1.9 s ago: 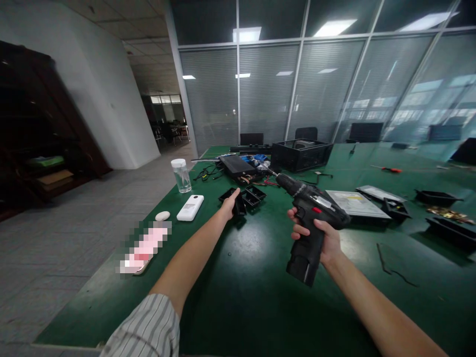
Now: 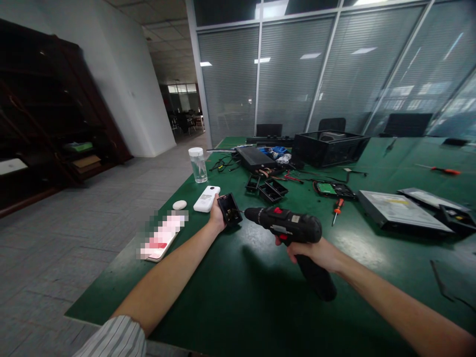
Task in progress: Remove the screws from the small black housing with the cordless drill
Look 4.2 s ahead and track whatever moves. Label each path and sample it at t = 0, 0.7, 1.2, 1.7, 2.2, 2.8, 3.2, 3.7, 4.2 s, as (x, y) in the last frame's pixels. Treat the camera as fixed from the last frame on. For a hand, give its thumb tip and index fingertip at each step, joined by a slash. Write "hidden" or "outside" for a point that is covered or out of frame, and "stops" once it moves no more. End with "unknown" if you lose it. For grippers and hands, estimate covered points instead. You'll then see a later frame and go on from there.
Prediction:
black and red cordless drill: (292, 230) (287, 235) (287, 238) (288, 235) (289, 230) (288, 232) (287, 243) (288, 239) (288, 238)
right hand: (290, 254)/(282, 248) (290, 257)/(283, 253) (285, 260)/(273, 244) (286, 255)/(277, 244) (278, 240)/(275, 230) (281, 239)/(278, 235) (279, 270)/(269, 255) (282, 260)/(277, 254) (283, 261)/(279, 258)

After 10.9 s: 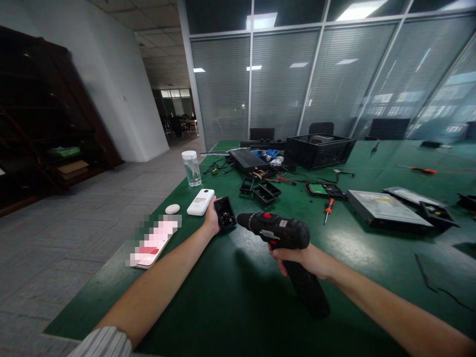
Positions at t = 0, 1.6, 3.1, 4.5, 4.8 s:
black and red cordless drill: (282, 235) (305, 231) (298, 230) stops
small black housing: (225, 214) (240, 212) stops
left hand: (216, 196)/(224, 201) (230, 194)/(238, 197) stops
right hand: (273, 254)/(270, 250) (299, 248)/(293, 247) (291, 247)/(290, 248) stops

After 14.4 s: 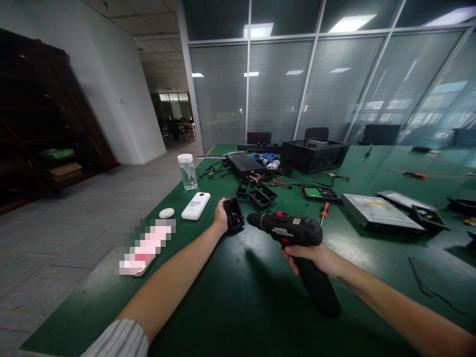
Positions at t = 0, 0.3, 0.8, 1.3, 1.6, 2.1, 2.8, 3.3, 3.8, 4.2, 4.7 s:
right hand: (286, 251)/(283, 252) (286, 251)/(284, 253) (286, 251)/(284, 252) (286, 251)/(284, 252) (285, 250)/(283, 251) (285, 251)/(283, 251) (286, 251)/(284, 251) (285, 251)/(282, 250) (286, 252)/(282, 250) (286, 255)/(273, 245) (287, 260)/(282, 254)

